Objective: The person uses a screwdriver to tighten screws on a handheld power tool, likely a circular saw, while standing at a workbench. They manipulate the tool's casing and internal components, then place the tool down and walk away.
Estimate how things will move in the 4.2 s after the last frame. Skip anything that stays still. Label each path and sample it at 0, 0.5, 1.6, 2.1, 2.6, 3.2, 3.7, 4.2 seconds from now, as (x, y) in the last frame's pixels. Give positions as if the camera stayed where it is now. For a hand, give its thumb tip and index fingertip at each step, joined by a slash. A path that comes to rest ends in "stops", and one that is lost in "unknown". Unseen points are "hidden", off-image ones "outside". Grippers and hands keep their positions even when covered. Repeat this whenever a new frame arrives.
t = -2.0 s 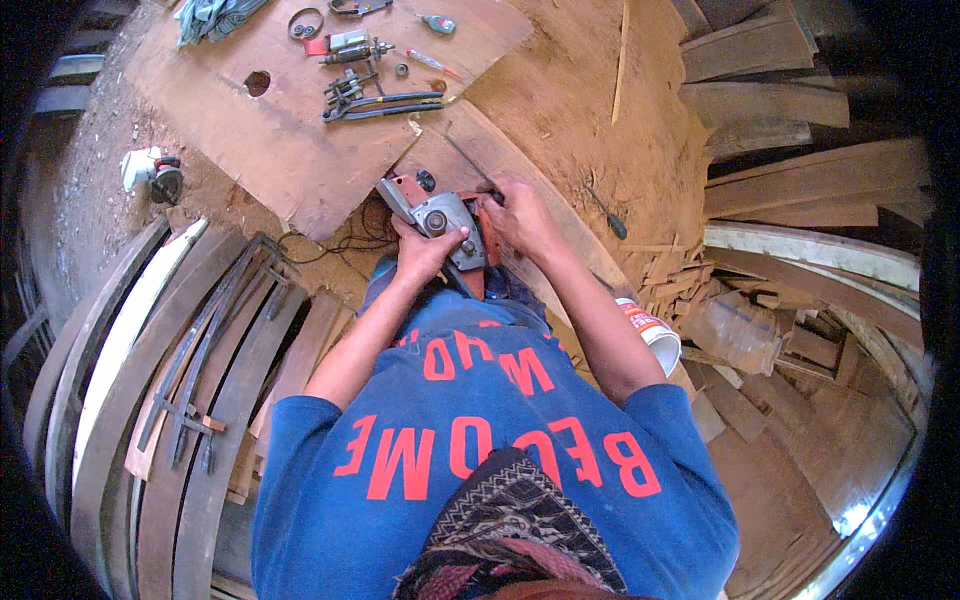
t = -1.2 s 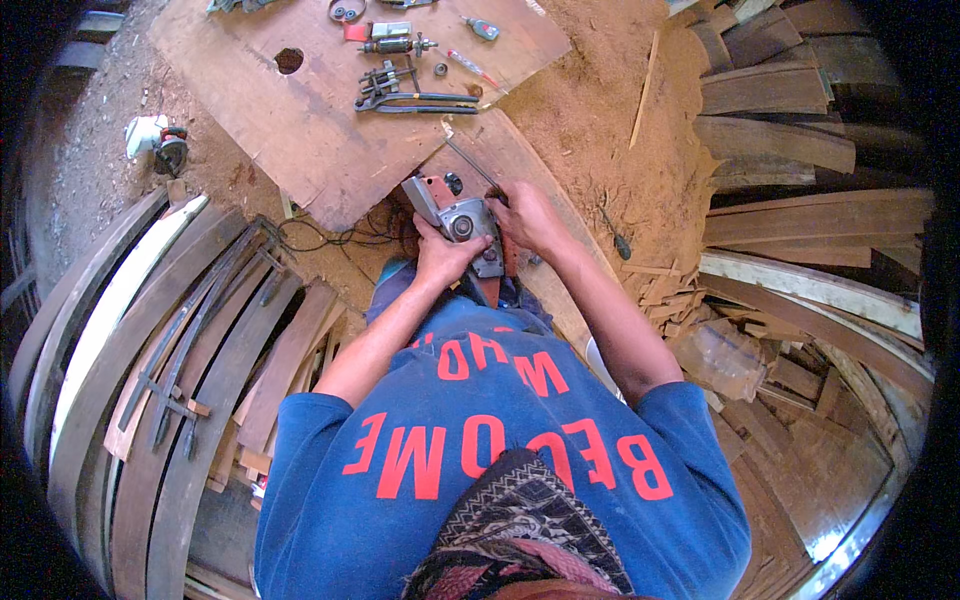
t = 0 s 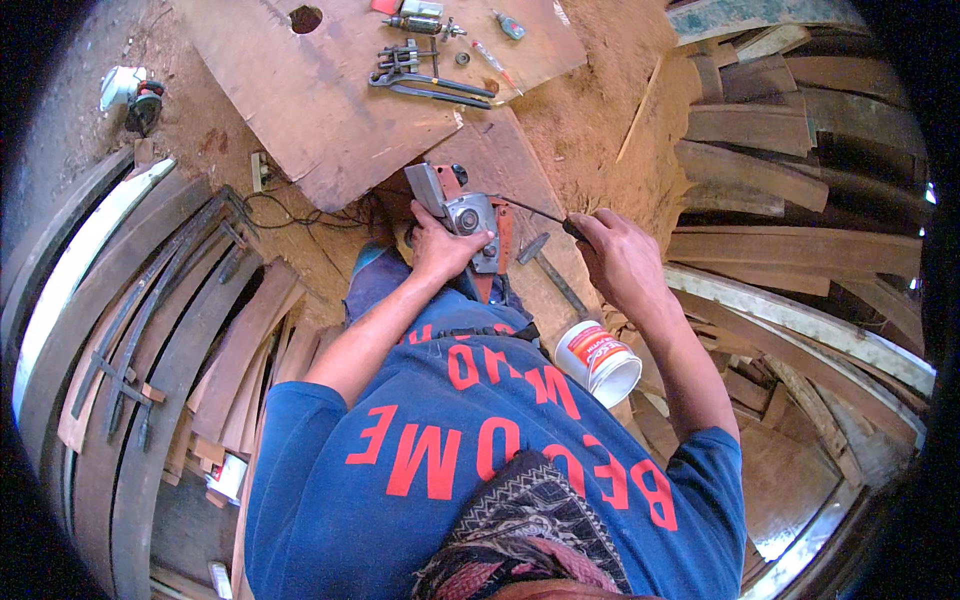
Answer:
long blue-handled screwdriver: (558, 222) (557, 220) (550, 204) (549, 207) (548, 219) (554, 216) (552, 216) (552, 208)
right hand: (584, 245)/(578, 223) (581, 239)/(576, 220) (583, 218)/(581, 203) (585, 225)/(583, 198) (583, 251)/(573, 229) (577, 226)/(584, 216) (562, 223)/(576, 224) (560, 208)/(574, 229)

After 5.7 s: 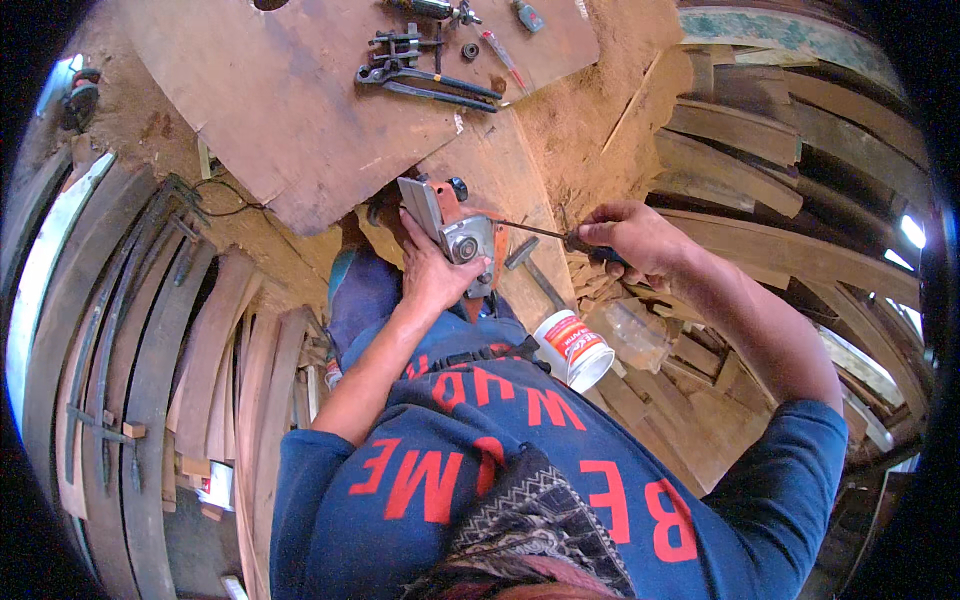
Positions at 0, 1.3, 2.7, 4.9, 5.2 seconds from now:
right hand: (579, 242)/(584, 242) (605, 273)/(581, 242) (580, 245)/(586, 248) (579, 275)/(570, 247) (572, 239)/(572, 233)

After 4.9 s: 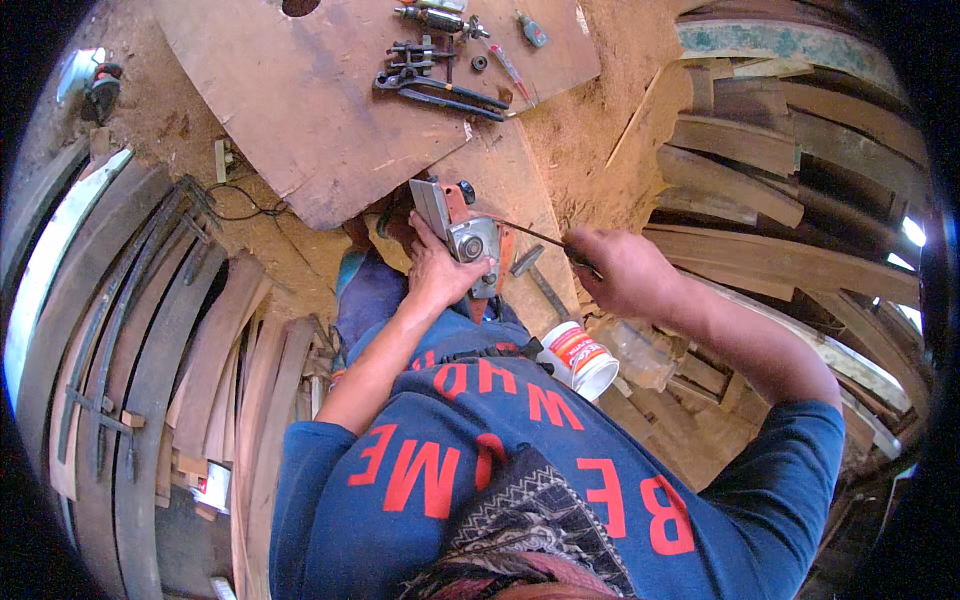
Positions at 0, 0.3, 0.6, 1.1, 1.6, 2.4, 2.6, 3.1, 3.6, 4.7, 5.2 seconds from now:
right hand: (581, 272)/(572, 246) (574, 236)/(574, 232) (571, 243)/(565, 241) (571, 257)/(562, 243) (582, 248)/(568, 215) (593, 247)/(590, 230) (603, 253)/(589, 234) (596, 244)/(593, 226) (585, 234)/(589, 228) (590, 270)/(585, 245) (588, 266)/(579, 246)

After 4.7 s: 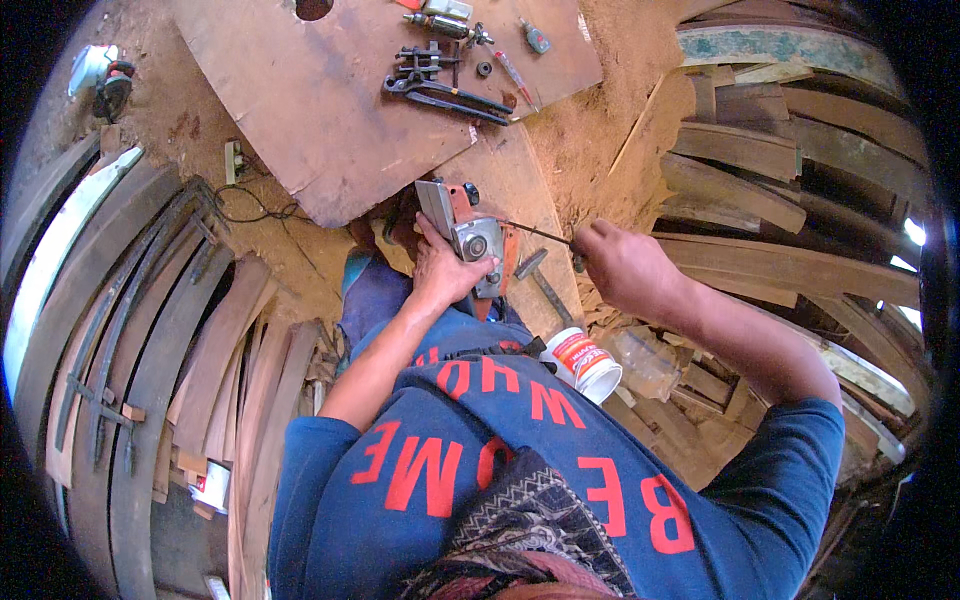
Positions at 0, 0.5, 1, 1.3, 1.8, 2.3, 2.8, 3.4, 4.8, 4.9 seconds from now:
orange and silver electric planer: (477, 242) (476, 239) (475, 237) (474, 234) (469, 225) (464, 223) (450, 222) (428, 217) (454, 235) (453, 234)
long blue-handled screwdriver: (566, 242) (561, 236) (566, 232) (560, 232) (566, 225) (565, 227) (582, 227) (551, 218) (535, 194) (542, 192)
left hand: (490, 260)/(415, 213) (490, 259)/(413, 212) (490, 257)/(413, 211) (488, 256)/(409, 209) (484, 249)/(407, 206) (485, 246)/(404, 199) (476, 240)/(398, 199) (448, 228)/(438, 209) (458, 197)/(454, 184) (451, 196)/(448, 184)
right hand: (591, 267)/(586, 243) (590, 263)/(580, 244) (582, 239)/(585, 244) (589, 259)/(572, 234) (589, 242)/(585, 231) (579, 244)/(583, 225) (604, 211)/(606, 188) (567, 206)/(573, 179) (525, 200)/(530, 158) (534, 195)/(540, 159)

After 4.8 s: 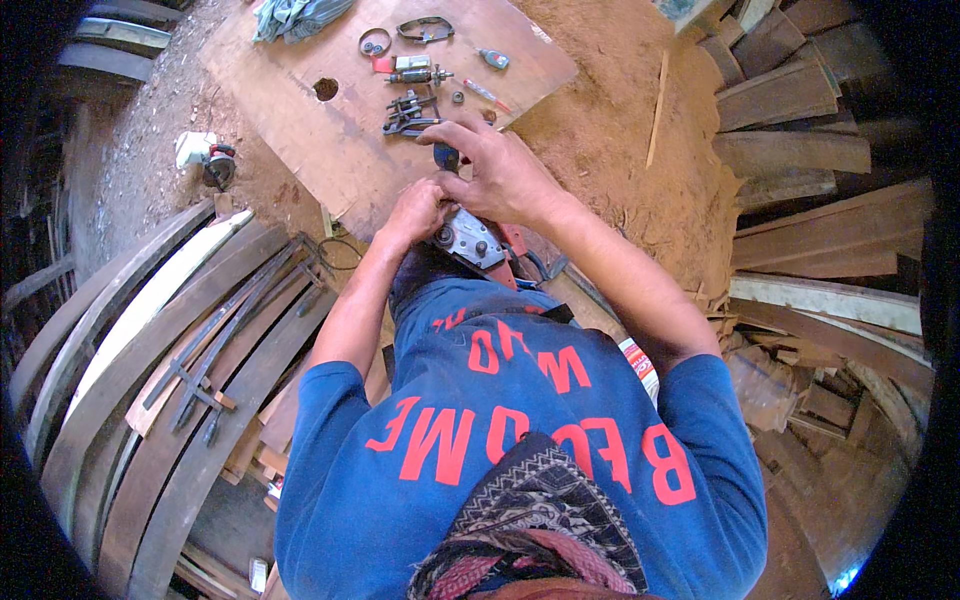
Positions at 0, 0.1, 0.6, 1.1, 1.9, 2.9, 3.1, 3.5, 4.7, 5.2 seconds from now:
long blue-handled screwdriver: (447, 163) (452, 161) (502, 143) (474, 196) hidden hidden hidden hidden hidden hidden
left hand: (462, 205)/(458, 195) (459, 206)/(455, 196) (428, 186)/(427, 178) (435, 199)/(430, 190) (450, 224)/(448, 209) (393, 197)/(390, 189) (389, 195)/(386, 186) (390, 209)/(386, 197) unknown
right hand: (443, 171)/(426, 138) (450, 166)/(431, 135) (536, 107)/(546, 73) (468, 207)/(466, 196) (458, 235)/(455, 219) (462, 201)/(466, 198) (471, 193)/(477, 191) (505, 199)/(507, 194) unknown

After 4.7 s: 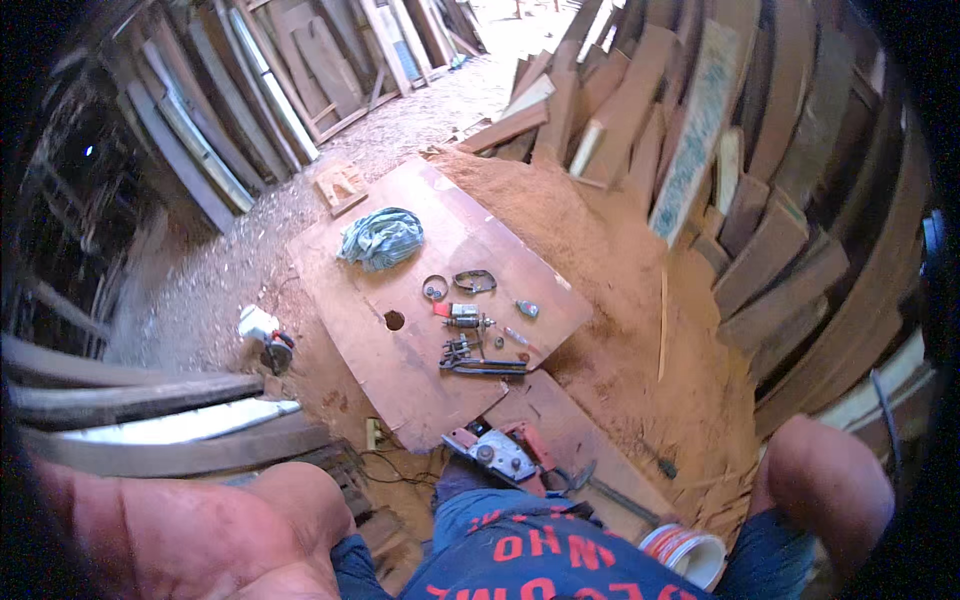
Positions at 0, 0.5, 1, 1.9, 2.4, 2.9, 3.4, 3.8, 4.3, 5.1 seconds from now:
long blue-handled screwdriver: hidden hidden (821, 398) (556, 397) (548, 422) (542, 413) (549, 393) (576, 378) stops

